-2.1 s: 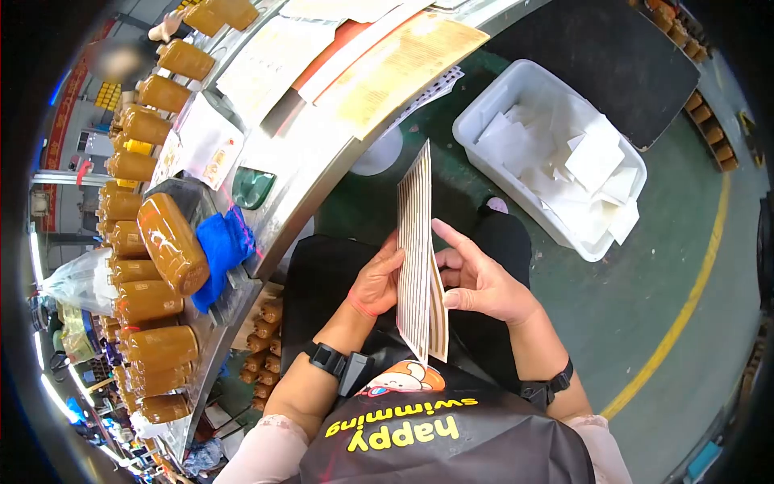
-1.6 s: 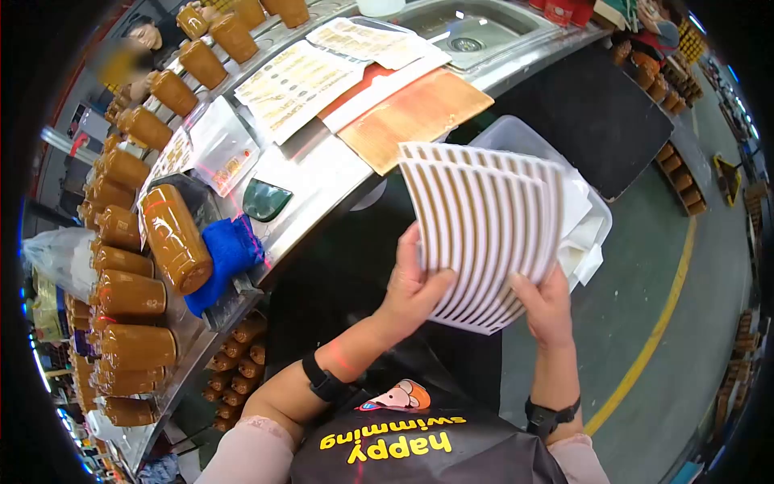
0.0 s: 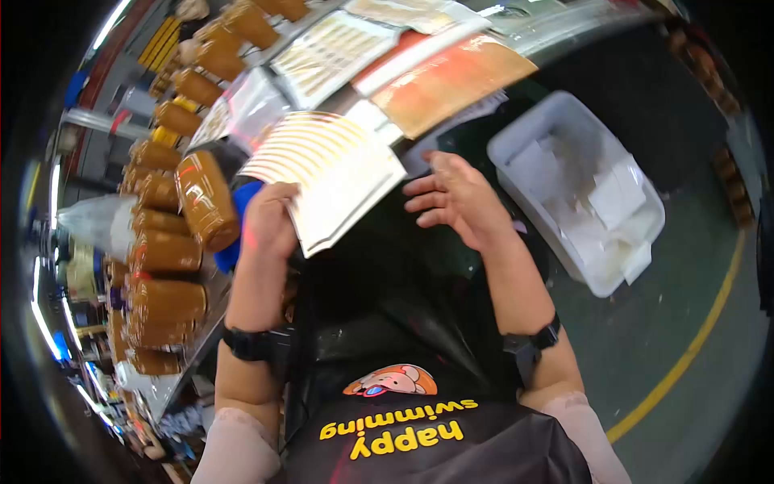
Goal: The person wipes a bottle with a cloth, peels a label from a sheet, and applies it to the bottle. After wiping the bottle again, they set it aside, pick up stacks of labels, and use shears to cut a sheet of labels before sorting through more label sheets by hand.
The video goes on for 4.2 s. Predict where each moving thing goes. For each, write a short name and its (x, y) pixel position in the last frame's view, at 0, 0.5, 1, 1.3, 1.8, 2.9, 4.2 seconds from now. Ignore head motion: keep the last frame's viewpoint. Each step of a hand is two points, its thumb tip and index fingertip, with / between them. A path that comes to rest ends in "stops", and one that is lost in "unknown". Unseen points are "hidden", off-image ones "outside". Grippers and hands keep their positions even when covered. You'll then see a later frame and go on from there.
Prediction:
stack of gold-striped label sheets: (329, 173) (302, 167) stops
stack of gold dragon label sheets: hidden hidden hidden (387, 126) (397, 131) (556, 227) (554, 238)
label sheets with gold Chinese characters: (475, 107) (475, 107) (475, 107) (475, 107) (475, 107) (475, 107) (455, 115)
left hand: (295, 188)/(306, 161) (315, 171)/(303, 172) (380, 170)/(370, 150) (358, 158)/(353, 148) (351, 168)/(347, 164) (508, 225)/(513, 214) (399, 146)/(399, 144)
right hand: (437, 157)/(423, 159) (460, 186)/(457, 189) (461, 185)/(461, 183) (453, 184)/(454, 181) (442, 165)/(440, 170) (576, 266)/(571, 251) (578, 280)/(574, 267)

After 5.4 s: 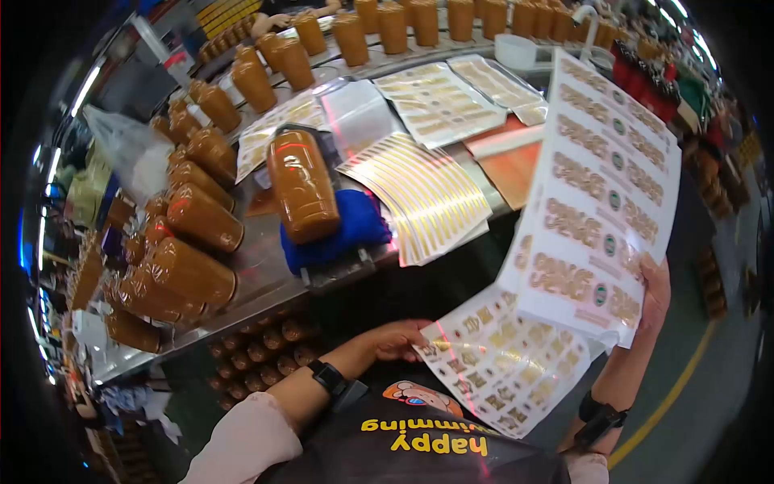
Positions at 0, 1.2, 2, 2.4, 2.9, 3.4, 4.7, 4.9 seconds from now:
stack of gold dragon label sheets: (599, 200) (276, 123) (292, 154) stops
label sheets with gold Chinese characters: (505, 361) (422, 345) (193, 468) (136, 443) (136, 330) (126, 338) (148, 410) (120, 405)
left hand: (427, 343)/(442, 332) (375, 379)/(389, 361) outside (145, 479)/(130, 456) (142, 383)/(134, 372) (144, 389)/(140, 371) (196, 449)/(190, 434) (177, 449)/(169, 424)
right hand: (643, 258)/(636, 227) (279, 96)/(280, 104) (138, 345)/(120, 308) (154, 348)/(150, 335) (210, 283)/(205, 268) (189, 283)/(184, 266) unknown

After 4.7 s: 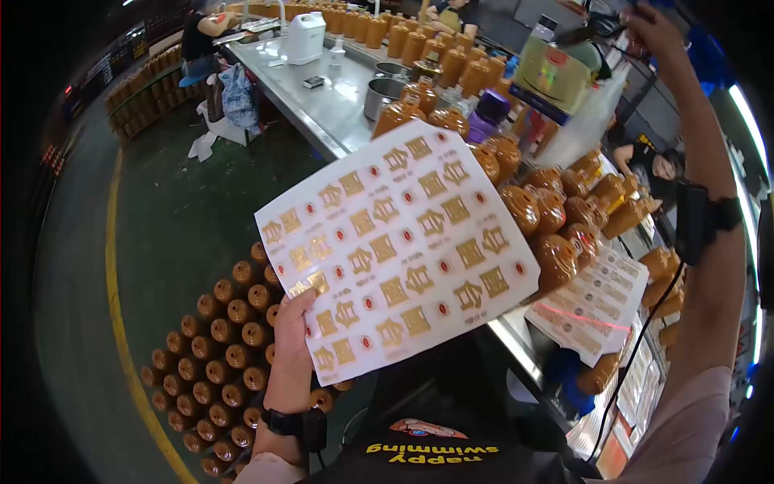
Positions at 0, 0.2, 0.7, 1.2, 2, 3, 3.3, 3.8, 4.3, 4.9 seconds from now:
label sheets with gold Chinese characters: (393, 248) (412, 220) (498, 326) (545, 355) (401, 291) (410, 286) (410, 294) (419, 302) (426, 315) (436, 322)
black shears: (599, 30) hidden hidden hidden (489, 405) (498, 399) (499, 399) (502, 395) (506, 393) (512, 390)
left hand: (312, 293)/(318, 270) (326, 289)/(348, 260) (410, 374)/(436, 346) (474, 392)/(482, 370) (310, 353)/(311, 319) (318, 358)/(318, 326) (322, 362)/(322, 329) (337, 370)/(333, 331) (351, 378)/(353, 348) (362, 388)/(361, 357)
right hand: (629, 20)/(623, 14) (693, 96)/(682, 73) (491, 449)/(488, 440) (553, 427)/(540, 401) (485, 430)/(490, 414) (504, 422)/(483, 418) (507, 423)/(491, 425) (516, 421)/(498, 423) (520, 419)/(494, 413) (524, 413)/(492, 408)

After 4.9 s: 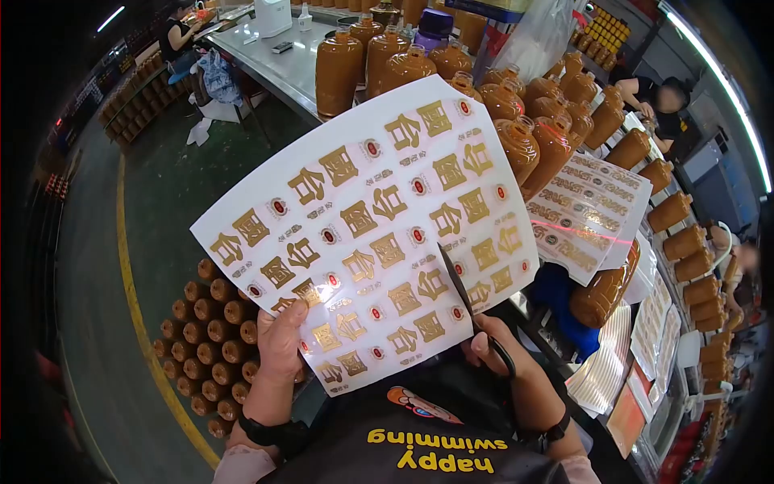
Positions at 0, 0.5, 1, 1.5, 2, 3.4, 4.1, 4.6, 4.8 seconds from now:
label sheets with gold Chinese characters: (375, 236) (367, 243) (372, 247) (385, 260) (390, 275) (393, 275) (396, 272) stops
black shears: (472, 315) (467, 322) (466, 317) (472, 313) (472, 305) (463, 272) (467, 243) (472, 225) (474, 222)
left hand: (301, 305)/(302, 275) (295, 304)/(298, 275) (298, 311)/(302, 281) (316, 316)/(319, 293) (325, 321)/(329, 300) (328, 325)/(335, 302) (333, 319)/(342, 297) (341, 313)/(350, 288) (342, 311)/(352, 281)
right hand: (478, 339)/(457, 338) (483, 348)/(459, 348) (492, 341)/(456, 345) (481, 333)/(455, 331) (480, 331)/(455, 316) (468, 296)/(442, 292) (468, 258)/(450, 273) (478, 238)/(460, 255) (478, 234)/(465, 254)

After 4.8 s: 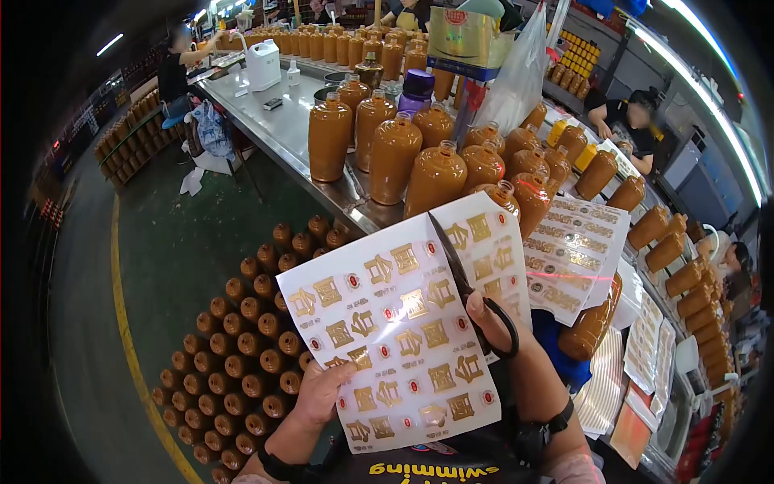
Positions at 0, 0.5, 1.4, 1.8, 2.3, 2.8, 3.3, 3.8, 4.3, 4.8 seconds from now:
label sheets with gold Chinese characters: (399, 329) (407, 326) (445, 310) (457, 313) (457, 297) (457, 293) (463, 297) (462, 302) (461, 303) (455, 297)
black shears: (463, 284) (474, 270) (495, 262) (505, 261) (534, 268) (535, 270) (561, 115) outside hidden hidden
narrow strip of gold character labels: hidden hidden hidden (497, 227) (376, 316) stops
left hand: (350, 370)/(357, 342) (366, 355)/(373, 333) (401, 339)/(424, 318) (412, 334)/(434, 316) (423, 315)/(445, 300) (425, 313)/(448, 298) (426, 316)/(443, 302) (427, 319)/(446, 307) (426, 317)/(444, 304) (423, 311)/(447, 297)
right hand: (468, 297)/(458, 312) (482, 270)/(464, 294) (499, 277)/(480, 294) (500, 276)/(488, 290) (507, 279)/(518, 277) (510, 291)/(523, 286) (561, 143)/(584, 130) outside outside (531, 88)/(510, 59)

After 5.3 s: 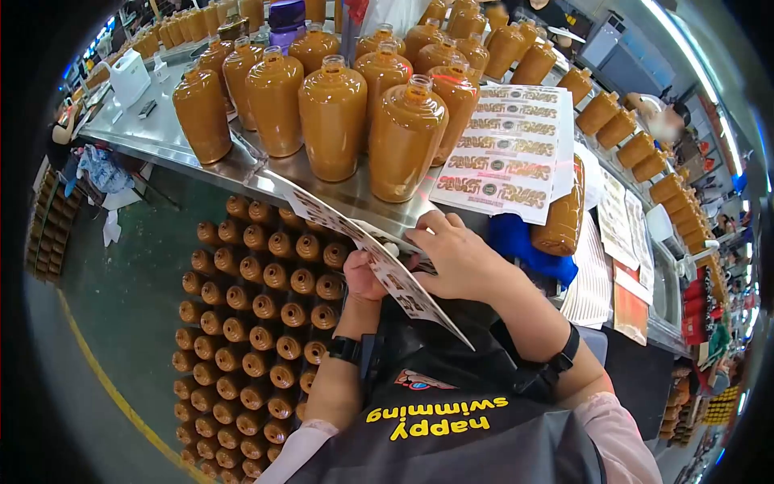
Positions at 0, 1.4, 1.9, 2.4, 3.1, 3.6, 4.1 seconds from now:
label sheets with gold Chinese characters: (377, 260) (493, 275) (570, 243) (563, 237) (476, 259) (488, 321) (579, 254)
narrow strip of gold character labels: (324, 281) (324, 281) (337, 283) (338, 277) (366, 423) (534, 326) (635, 291)
left hand: (359, 256)/(376, 233) (453, 365)/(477, 350) (357, 298)/(352, 274) (365, 284)/(364, 282) (340, 421)/(339, 410) (579, 222)/(563, 214) (536, 249)/(501, 180)
right hand: (421, 274)/(414, 235) (571, 258)/(565, 230) (598, 250)/(601, 218) (602, 251)/(605, 220) (540, 268)/(538, 243) (565, 289)/(553, 260) (643, 275)/(639, 234)

